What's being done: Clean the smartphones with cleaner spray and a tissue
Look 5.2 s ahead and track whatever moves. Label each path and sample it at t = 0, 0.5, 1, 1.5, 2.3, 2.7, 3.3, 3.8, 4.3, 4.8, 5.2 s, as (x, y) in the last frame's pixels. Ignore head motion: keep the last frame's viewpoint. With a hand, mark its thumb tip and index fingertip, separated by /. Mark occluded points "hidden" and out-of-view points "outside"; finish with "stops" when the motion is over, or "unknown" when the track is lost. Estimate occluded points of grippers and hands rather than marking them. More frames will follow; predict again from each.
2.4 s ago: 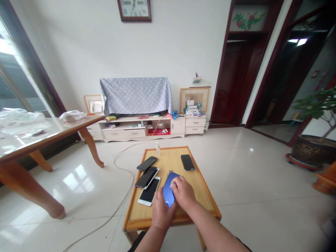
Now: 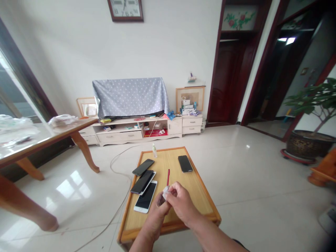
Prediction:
red smartphone with dark blue screen: (167, 182) (169, 183) (167, 189) (168, 192) (168, 206) (166, 208) (167, 202) (167, 203) (165, 206) (166, 201) (166, 200)
crumpled white tissue: (166, 192) (169, 189) (172, 186) (179, 185) (164, 215) (170, 201) (172, 196) (173, 198) (174, 198) (162, 206) (162, 203)
left hand: (173, 201)/(173, 193) (174, 205)/(172, 191) (170, 203)/(162, 190) (165, 207)/(159, 188) (166, 223)/(158, 205) (163, 225)/(161, 206) (169, 217)/(164, 201) (169, 217)/(161, 199) (162, 223)/(154, 201) (156, 220)/(152, 200) (157, 216)/(151, 198)
right hand: (167, 192)/(171, 192) (170, 188)/(174, 189) (171, 186)/(175, 187) (178, 180)/(180, 185) (165, 214)/(166, 218) (173, 200)/(172, 202) (174, 194)/(173, 198) (175, 195)/(174, 194) (179, 195)/(176, 189) (158, 222)/(155, 209) (156, 216)/(155, 201)

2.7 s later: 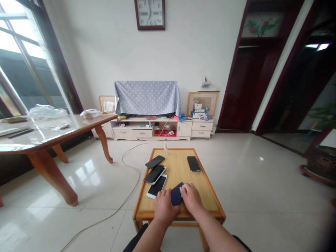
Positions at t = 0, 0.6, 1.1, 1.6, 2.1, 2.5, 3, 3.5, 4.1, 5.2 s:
red smartphone with dark blue screen: (177, 194) (178, 190) (178, 191) (176, 192) (177, 189) (177, 188) (178, 186) (178, 187) (177, 190) (178, 190)
crumpled white tissue: (181, 190) (182, 186) (183, 188) (184, 188) (175, 191) (175, 188) (171, 185) (172, 189) (187, 185) (167, 191)
left hand: (175, 207)/(173, 192) (180, 202)/(175, 188) (180, 202)/(173, 187) (174, 205)/(167, 187) (168, 202)/(165, 186) (169, 199)/(165, 184) (169, 198)/(164, 183) (169, 199)/(165, 183) (171, 203)/(165, 185) (162, 198)/(162, 187)
right hand: (184, 189)/(182, 190) (184, 185)/(183, 188) (185, 185)/(184, 185) (189, 185)/(186, 180) (172, 202)/(168, 193) (170, 197)/(169, 186) (168, 192)/(166, 183) (169, 196)/(165, 190) (180, 192)/(178, 187) (163, 201)/(159, 197)

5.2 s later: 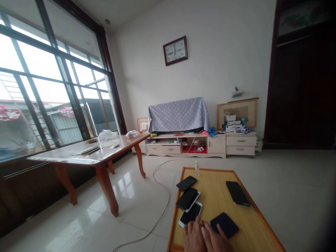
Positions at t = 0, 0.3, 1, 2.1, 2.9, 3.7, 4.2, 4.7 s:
red smartphone with dark blue screen: (220, 227) (213, 232) (220, 227) stops
crumpled white tissue: (206, 225) (208, 225) (213, 227) (232, 221) (228, 213) (218, 213) (228, 217) (236, 218)
left hand: (200, 233)/(200, 218) (210, 250)/(200, 218) (206, 237)/(202, 220) (217, 246)/(208, 221) (217, 241)/(210, 221) (215, 241)/(206, 218) (216, 245)/(205, 219) (217, 245)/(208, 222)
right hand: (203, 237)/(196, 229) (220, 224)/(218, 217) (209, 242)/(205, 233) (225, 233)/(221, 225) (226, 223)/(224, 216) (217, 226)/(214, 217) (225, 232)/(223, 221) (230, 231)/(229, 222)

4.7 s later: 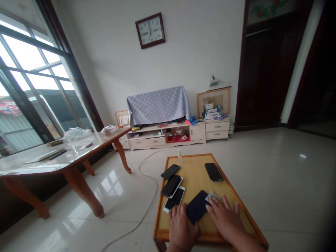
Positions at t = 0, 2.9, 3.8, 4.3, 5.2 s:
red smartphone with dark blue screen: (198, 206) (201, 201) (201, 203) (197, 205) (200, 200)
crumpled white tissue: (212, 197) (197, 206) (211, 189) (204, 192) (190, 203)
left hand: (196, 225)/(188, 206) (189, 214)/(190, 210) (193, 213)/(193, 210) (193, 214)/(192, 210) (190, 215)/(191, 216)
right hand: (206, 209)/(206, 201) (196, 204)/(194, 207) (211, 188)/(209, 191) (205, 193)/(204, 196) (193, 203)/(192, 208)

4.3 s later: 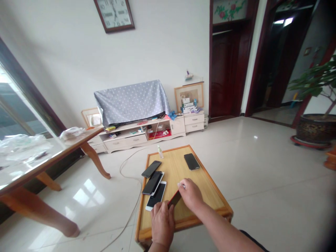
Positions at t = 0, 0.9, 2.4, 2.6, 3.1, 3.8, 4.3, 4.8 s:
red smartphone with dark blue screen: (175, 198) (177, 193) (177, 196) (175, 198) (177, 221) hidden hidden hidden
crumpled white tissue: (181, 185) (168, 199) (184, 182) (180, 187) (177, 209) outside hidden hidden
left hand: (171, 208)/(170, 205) (168, 210)/(170, 211) (171, 207)/(171, 205) (169, 207)/(170, 205) (172, 216)/(172, 213) outside unknown
right hand: (182, 185)/(181, 189) (171, 198)/(170, 202) (184, 181)/(183, 187) (181, 185)/(180, 192) (180, 209)/(174, 202) unknown

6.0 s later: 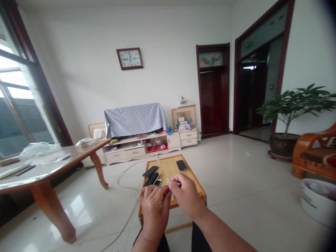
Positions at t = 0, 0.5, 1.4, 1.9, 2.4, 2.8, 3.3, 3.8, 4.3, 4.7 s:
red smartphone with dark blue screen: (166, 191) (168, 190) (160, 195) (160, 194) (160, 196) (162, 194) (163, 195) (161, 190) (161, 195) (163, 190)
crumpled white tissue: (169, 183) (174, 179) (163, 191) (166, 188) (161, 190) (166, 183) (167, 185) (172, 184) (163, 189) (174, 184)
left hand: (168, 192)/(170, 192) (169, 193)/(171, 190) (160, 194)/(164, 193) (162, 195)/(165, 192) (161, 195)/(165, 196) (164, 195)/(166, 193) (165, 196)/(167, 193) (164, 193)/(164, 189) (164, 194)/(165, 196) (164, 193)/(165, 189)
right hand: (171, 181)/(172, 185) (174, 180)/(175, 184) (164, 188)/(163, 191) (165, 185)/(165, 190) (166, 185)/(166, 190) (168, 183)/(168, 187) (168, 185)/(167, 189) (176, 174)/(176, 179) (166, 187)/(164, 188) (176, 176)/(173, 180)

